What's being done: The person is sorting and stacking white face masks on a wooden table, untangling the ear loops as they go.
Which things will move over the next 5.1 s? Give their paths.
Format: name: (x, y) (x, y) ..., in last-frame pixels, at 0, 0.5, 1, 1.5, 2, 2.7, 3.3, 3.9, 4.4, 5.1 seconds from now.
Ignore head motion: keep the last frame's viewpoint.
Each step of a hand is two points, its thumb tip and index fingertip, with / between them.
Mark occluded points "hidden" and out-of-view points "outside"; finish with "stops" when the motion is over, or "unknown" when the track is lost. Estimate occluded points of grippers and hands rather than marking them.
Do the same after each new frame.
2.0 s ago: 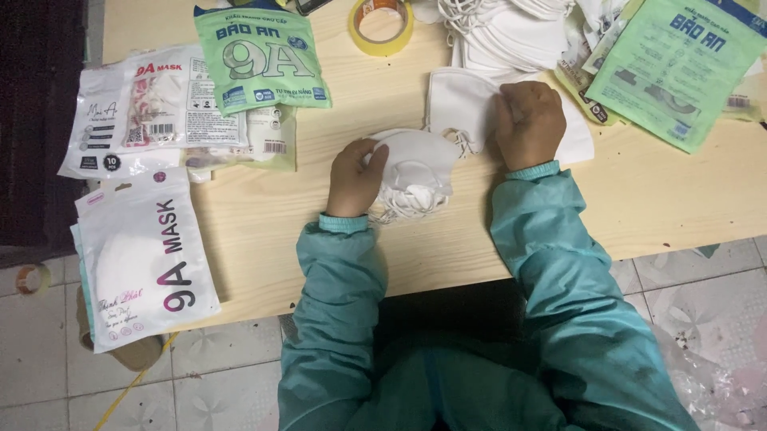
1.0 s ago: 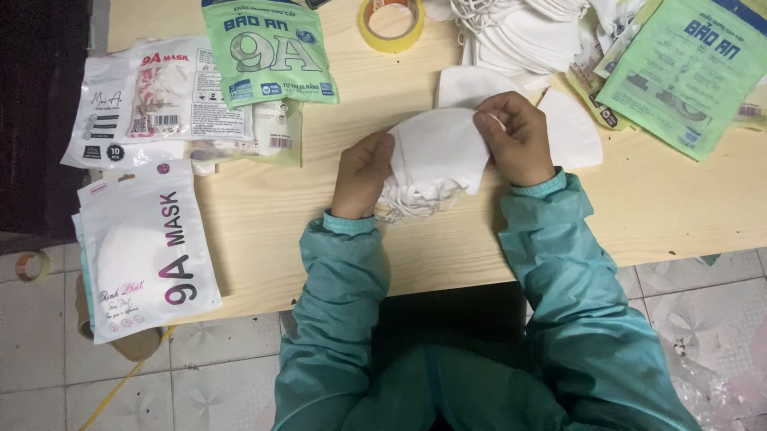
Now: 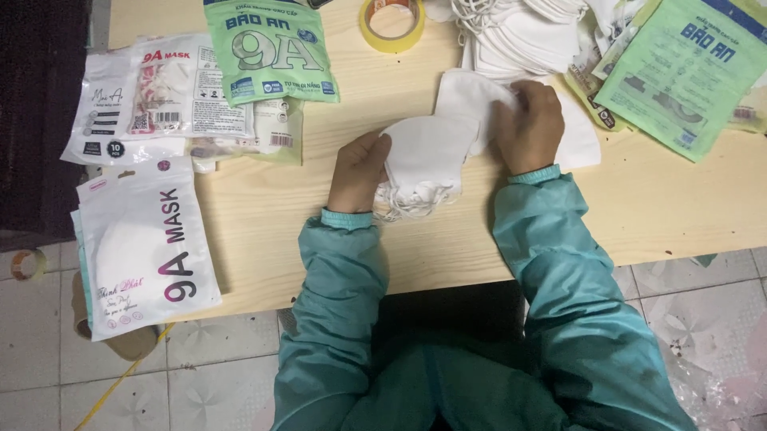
white face mask: (477, 103) (517, 83) (437, 147) (430, 153) (433, 152) (427, 149) hidden hidden hidden hidden
white face mask: hidden (465, 91) (465, 91) (465, 91) (474, 101) (501, 124) (446, 158) (440, 158) (431, 158) (426, 162)
left hand: (386, 138)/(397, 132) (388, 139)/(401, 133) (388, 139)/(395, 133) (397, 139)/(402, 131) (395, 143)/(391, 160) (394, 144)/(403, 133) (407, 138)/(414, 134) (398, 143)/(404, 139) (399, 142)/(406, 141) (404, 142)/(412, 137)
right hand: (504, 103)/(516, 85) (573, 80)/(579, 82) (472, 113)/(476, 107) (464, 113)/(467, 106) (507, 104)/(516, 91) (528, 96)/(533, 86) (470, 125)/(475, 111) (462, 129)/(473, 101) (444, 150)/(455, 113) (434, 162)/(439, 120)

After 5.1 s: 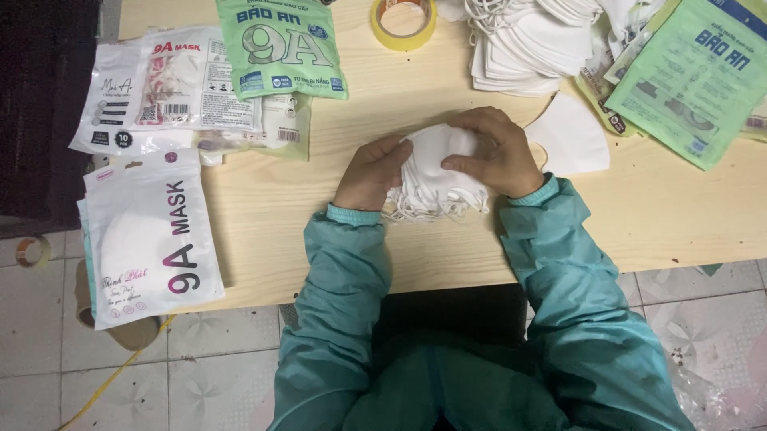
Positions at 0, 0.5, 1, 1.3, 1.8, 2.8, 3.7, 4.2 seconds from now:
stack of white face masks: (436, 170) (437, 169) (422, 172) (415, 182) (415, 182) (467, 108) (454, 93) (454, 93)
stack of white face masks: hidden hidden (469, 176) (455, 176) (353, 121) (396, 134) (392, 164) (410, 173)
white face mask: hidden hidden hidden hidden hidden (491, 95) (448, 167) (416, 172)
left hand: (413, 141)/(421, 136) (412, 140)/(418, 136) (415, 134)/(422, 123) (423, 140)/(436, 131) (324, 117)/(319, 95) (362, 122)/(355, 102) (381, 137)/(389, 116) (398, 149)/(401, 123)
right hand: (443, 162)/(450, 120) (442, 158)/(449, 121) (459, 146)/(468, 124) (452, 146)/(458, 125) (467, 117)/(473, 99) (497, 113)/(507, 68) (454, 142)/(460, 116) (424, 149)/(426, 134)

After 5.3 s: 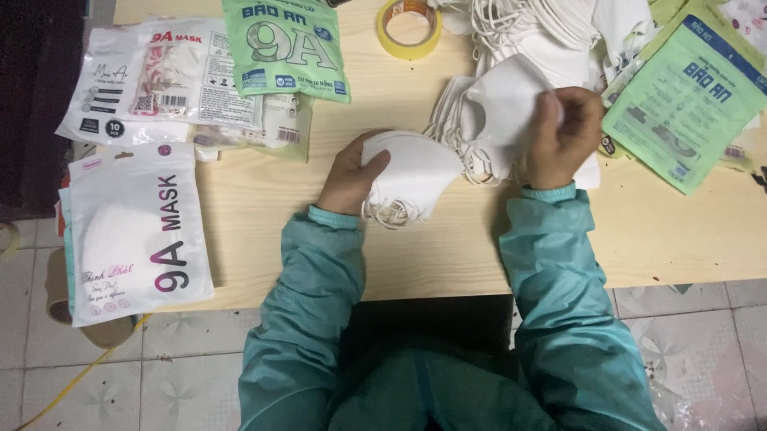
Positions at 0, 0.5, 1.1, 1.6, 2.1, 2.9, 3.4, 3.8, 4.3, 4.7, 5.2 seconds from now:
stack of white face masks: (407, 175) (408, 182) (418, 179) (415, 178) (402, 182) (409, 187) (409, 188) (397, 187) (411, 191) (420, 181) (412, 176)
white face mask: (509, 110) (423, 179) (426, 176) (421, 174) (404, 177) hidden hidden hidden hidden hidden hidden
white face mask: hidden (499, 118) (499, 118) (495, 118) (464, 156) (420, 181) (418, 182) (446, 167) (425, 186) (430, 177) (419, 172)
left hand: (387, 150)/(389, 129) (396, 149)/(404, 129) (395, 153)/(396, 130) (391, 155)/(396, 129) (391, 147)/(400, 141) (396, 152)/(404, 149) (393, 143)/(409, 147) (386, 140)/(399, 148) (415, 159)/(415, 156) (400, 158)/(399, 128) (387, 155)/(401, 146)
right hand: (545, 94)/(556, 90) (436, 152)/(441, 138) (500, 121)/(525, 92) (516, 106)/(528, 101) (480, 123)/(491, 107) (435, 152)/(436, 140) (439, 150)/(438, 143) (468, 137)/(473, 124) (429, 156)/(434, 140) (497, 121)/(522, 93) (534, 97)/(539, 97)

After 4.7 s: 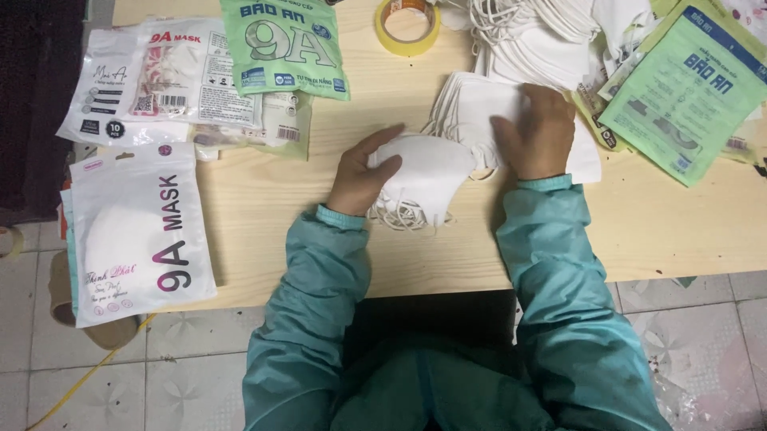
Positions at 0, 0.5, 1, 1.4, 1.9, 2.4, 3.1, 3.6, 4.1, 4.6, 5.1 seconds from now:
stack of white face masks: (419, 177) (412, 172) (408, 187) (394, 158) (398, 171) (401, 172) (402, 177) (398, 192) (396, 171) (404, 174) (403, 176)
white face mask: (487, 115) (496, 113) (436, 170) (485, 144) (483, 144) (483, 149) (483, 167) (454, 190) (405, 158) hidden hidden
left hand: (399, 155)/(398, 124) (386, 151)/(401, 143) (413, 156)/(411, 148) (354, 131)/(358, 124) (376, 140)/(374, 141) (382, 150)/(380, 143) (380, 152)/(388, 131) (401, 157)/(409, 152) (378, 146)/(373, 141) (340, 121)/(372, 117) (340, 129)/(386, 119)
right hand: (496, 116)/(521, 87) (533, 91)/(538, 90) (446, 146)/(452, 134) (487, 115)/(504, 106) (479, 144)/(493, 127) (485, 146)/(491, 134) (484, 138)/(493, 123) (441, 163)/(453, 122) (443, 161)/(419, 146) (415, 185)/(417, 166) (394, 193)/(407, 145)

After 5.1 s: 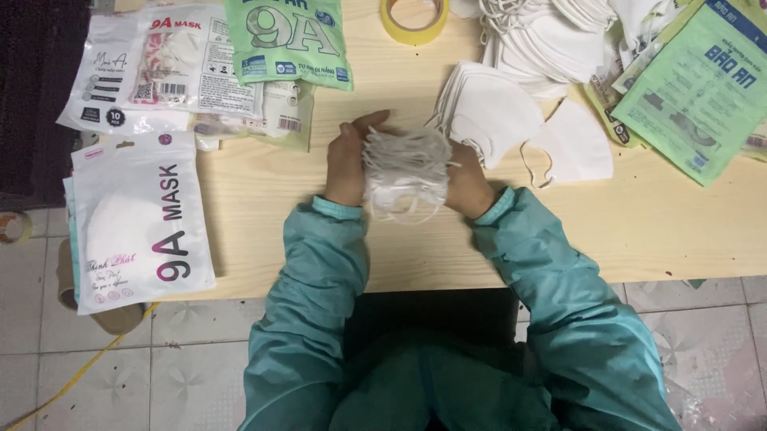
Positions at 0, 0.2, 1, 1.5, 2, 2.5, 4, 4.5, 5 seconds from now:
stack of white face masks: (406, 170) (403, 152) (414, 169) (415, 161) (400, 152) (416, 129) (392, 176) stops
left hand: (342, 120)/(390, 110) (339, 119)/(381, 108) (359, 132)/(385, 108) (339, 98)/(398, 113) (386, 146)/(382, 119) (368, 121)/(362, 96) (371, 116)/(391, 116) (378, 119)/(407, 124) (371, 119)/(390, 123)
right hand: (397, 187)/(412, 138) (405, 179)/(414, 141) (421, 155)/(420, 144) (426, 155)/(423, 128) (481, 130)/(466, 102) (438, 146)/(452, 124) (416, 165)/(415, 147) (403, 189)/(404, 166) (409, 187)/(402, 166)

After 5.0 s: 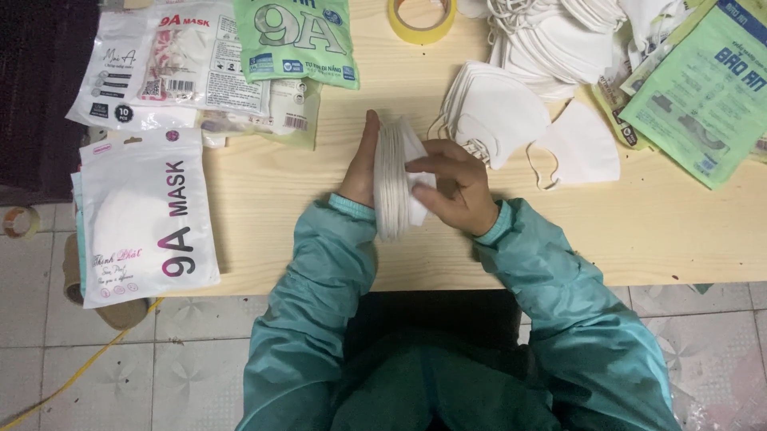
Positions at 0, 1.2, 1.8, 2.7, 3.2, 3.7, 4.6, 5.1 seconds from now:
stack of white face masks: (399, 177) (408, 182) (409, 182) (412, 183) (411, 184) (411, 184) (415, 182) (414, 173)
left hand: (378, 119)/(396, 123) (387, 117)/(407, 119) (388, 115)/(403, 116) (394, 115)/(400, 111) (397, 114)/(398, 106) (397, 105)/(408, 112) (396, 107)/(405, 124) (387, 114)/(383, 120)
right hand: (415, 188)/(408, 166) (422, 173)/(414, 154) (429, 167)/(424, 144) (418, 180)/(417, 147) (428, 168)/(417, 145) (431, 164)/(417, 143) (410, 190)/(414, 145) (414, 186)/(442, 103)

